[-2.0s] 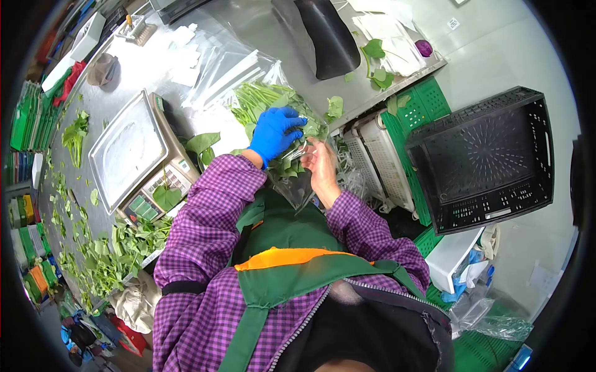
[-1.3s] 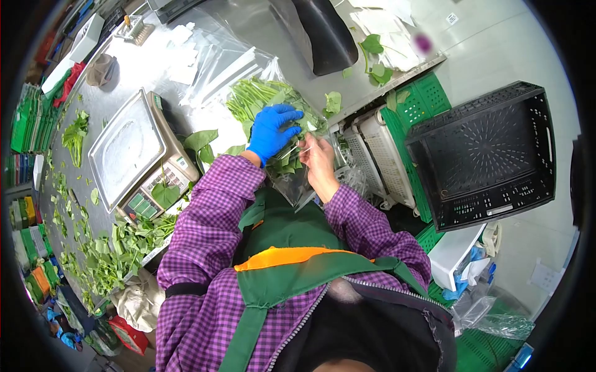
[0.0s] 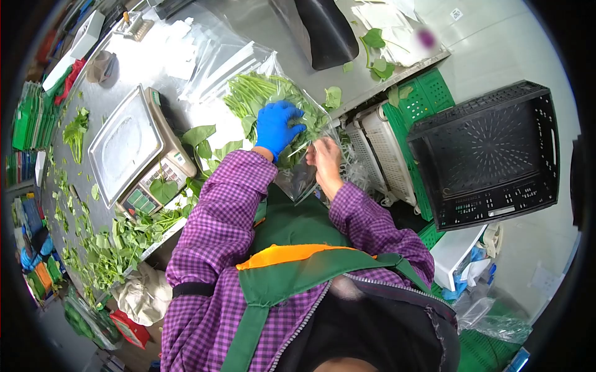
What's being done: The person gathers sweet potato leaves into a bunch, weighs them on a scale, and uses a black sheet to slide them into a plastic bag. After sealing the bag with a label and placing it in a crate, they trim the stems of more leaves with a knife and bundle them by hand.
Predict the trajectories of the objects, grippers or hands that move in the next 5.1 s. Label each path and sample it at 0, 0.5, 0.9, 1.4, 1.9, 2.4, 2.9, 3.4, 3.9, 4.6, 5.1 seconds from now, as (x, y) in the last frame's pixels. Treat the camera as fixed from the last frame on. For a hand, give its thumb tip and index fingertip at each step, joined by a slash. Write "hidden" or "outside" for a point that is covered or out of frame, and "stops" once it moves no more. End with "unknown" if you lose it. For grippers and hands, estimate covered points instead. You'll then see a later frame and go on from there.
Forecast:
clear plastic bag of sweet potato leaves: (277, 116) (283, 131) (281, 138) (277, 136) (276, 135) (275, 131) (270, 136) (269, 126) (246, 105) (287, 119) (335, 136)
left hand: (302, 126)/(299, 113) (284, 193)/(286, 187) (282, 199)/(288, 199) (275, 198)/(281, 202) (273, 197)/(277, 200) (264, 196)/(261, 183) (239, 176)/(244, 178) (285, 177)/(268, 139) (198, 141)/(198, 123) (252, 138)/(266, 119) (303, 182)/(313, 142)
right hand: (316, 141)/(314, 141) (328, 205)/(330, 199) (296, 216)/(295, 210) (337, 216)/(337, 211) (315, 219)/(314, 214) (341, 152)/(334, 141) (328, 132)/(329, 142) (319, 139)/(323, 136) (310, 92)/(305, 88) (366, 161)/(365, 152) (350, 192)/(351, 166)

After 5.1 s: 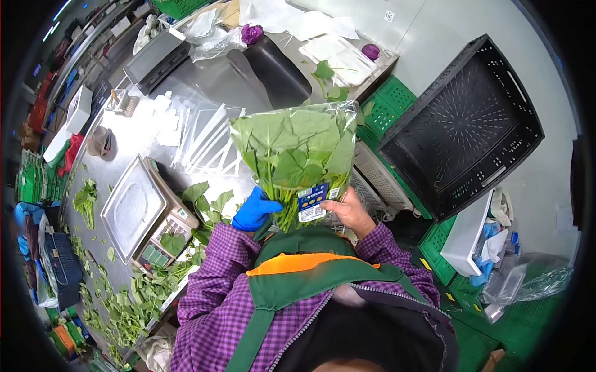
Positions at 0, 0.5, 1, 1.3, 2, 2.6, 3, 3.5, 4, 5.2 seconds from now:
clear plastic bag of sweet potato leaves: (296, 163) (309, 175) (323, 187) (336, 199) (346, 189) (316, 173) (257, 186) (242, 182) (229, 165) (231, 177)
left hand: (278, 206)/(282, 173) (302, 218)/(299, 187) (316, 222)/(313, 196) (334, 219)/(330, 198) (352, 216)/(347, 196) (316, 222)/(302, 193) (218, 223)/(227, 209) (220, 220)/(218, 216) (289, 127)/(286, 112) (285, 201)/(286, 192)
right hand: (322, 205)/(318, 184) (339, 213)/(334, 191) (353, 220)/(347, 198) (364, 217)/(354, 205) (372, 210)/(364, 196) (342, 199)/(335, 180) (303, 169)/(298, 170) (284, 161)/(284, 160) (297, 228)/(295, 216) (267, 189)/(253, 173)

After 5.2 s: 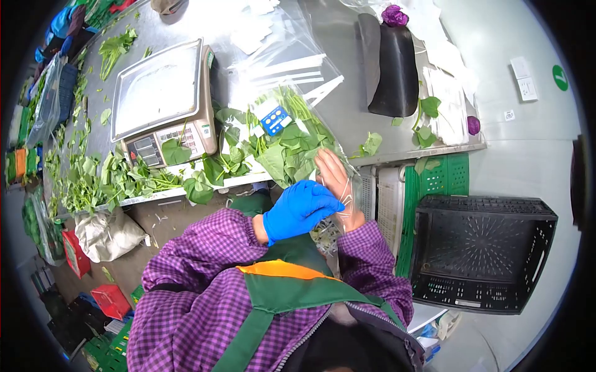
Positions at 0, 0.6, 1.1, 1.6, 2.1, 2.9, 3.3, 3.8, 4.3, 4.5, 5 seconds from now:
left hand: (330, 213)/(339, 206) (327, 214)/(336, 206) (287, 109)/(299, 95) (294, 112)/(300, 108) (292, 113)/(299, 109) (278, 116)/(289, 106) (278, 142)/(283, 120) (263, 129)/(269, 115) (275, 128)/(277, 117) stops
right hand: (316, 180)/(318, 157) (305, 145)/(308, 138) (313, 144)/(312, 134) (301, 128)/(313, 122) (303, 123)/(309, 122) (397, 200)/(390, 197) (364, 177)/(343, 175) (354, 212)/(352, 201) (318, 211)/(325, 195) (309, 215)/(312, 203) (316, 207)/(303, 203)

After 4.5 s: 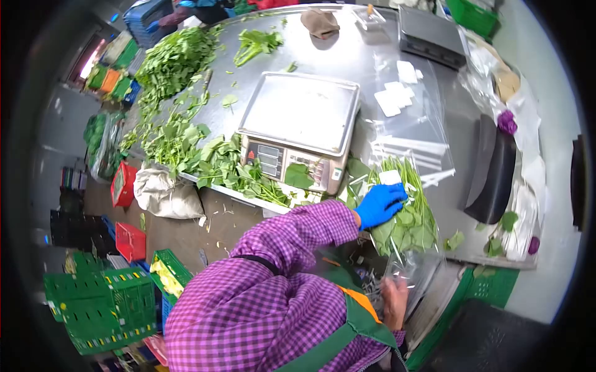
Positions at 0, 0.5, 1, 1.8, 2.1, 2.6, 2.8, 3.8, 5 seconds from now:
clear plastic bag of sweet potato leaves: (400, 216) (402, 214) (404, 226) (425, 234) (415, 239) (416, 250) (415, 244) (412, 225) (441, 261)
left hand: (401, 207)/(405, 198) (397, 205)/(403, 195) (399, 207)/(406, 199) (424, 212)/(442, 214) (360, 247)/(364, 232) (348, 287)/(354, 287) (344, 274)/(355, 255) (369, 212)/(363, 221) (430, 241)/(437, 237)
right hand: (387, 281)/(392, 272) (395, 277)/(386, 270) (382, 289)/(378, 282) (402, 297)/(398, 290) (408, 302)/(406, 300) (411, 315)/(408, 309) (421, 299)/(436, 291) (430, 253)/(427, 254) (476, 300)/(472, 281)

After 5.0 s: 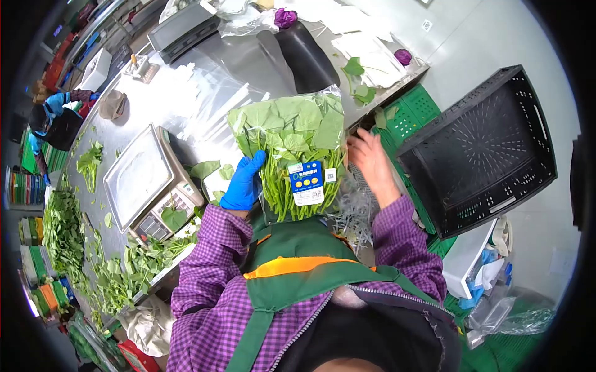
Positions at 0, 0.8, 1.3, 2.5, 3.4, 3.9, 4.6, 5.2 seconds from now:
clear plastic bag of sweet potato leaves: (293, 153) (441, 191) (426, 171) hidden hidden hidden hidden hidden
wooden-handled knife: hidden hidden hidden hidden hidden (92, 302) (81, 336) (92, 341)
pile of loose leaf trimmings: (130, 270) (130, 270) (130, 270) (130, 270) (122, 282) (120, 280) (93, 307) (84, 319)
left hand: (259, 154)/(269, 145) (385, 222)/(386, 212) (332, 230)/(330, 222) (192, 329)/(192, 322) (104, 304)/(100, 300) (99, 300)/(96, 297) (87, 332)/(83, 332) (93, 343)/(90, 342)
right hand: (373, 137)/(356, 132) (447, 224)/(447, 215) (440, 201)/(444, 195) (162, 279)/(154, 274) (152, 275)/(132, 257) (146, 278)/(139, 274) (102, 317)/(98, 316) (95, 327)/(90, 321)

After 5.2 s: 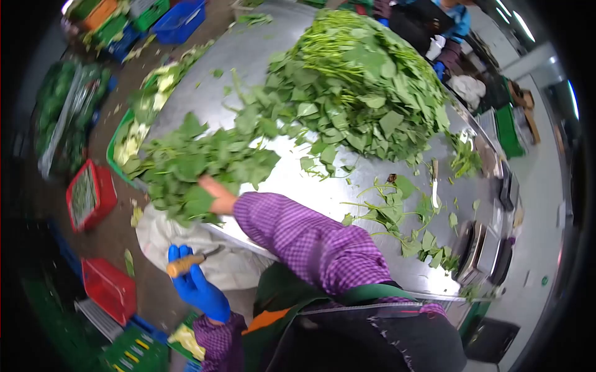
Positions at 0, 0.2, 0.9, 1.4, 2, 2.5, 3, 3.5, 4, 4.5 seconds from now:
wooden-handled knife: (194, 261) (219, 259) (378, 238) (365, 248) (381, 250) stops
pile of loose leaf trimmings: (200, 167) (193, 162) (224, 171) (190, 137) (164, 139) stops
bunch of sweet potato leaves: hidden hidden hidden hidden hidden (331, 56) (325, 90) (321, 147) (329, 198) (324, 236)
left hand: (191, 267)/(173, 250) (216, 263)/(197, 245) (349, 224)/(358, 204) (235, 127)/(238, 115) (266, 115)/(268, 111) (304, 127)/(306, 116) (303, 95)/(316, 90) (296, 113)/(310, 113) (335, 159)/(334, 151) (340, 200)/(351, 192)
right hand: (197, 205)/(194, 178) (220, 208)/(216, 190) (379, 239)/(370, 240) (360, 255)/(357, 255) (381, 140)/(386, 123) (335, 74)/(339, 54) (319, 57)/(322, 42) (336, 125)/(339, 112) (334, 182)/(337, 175) (332, 201)/(317, 215)

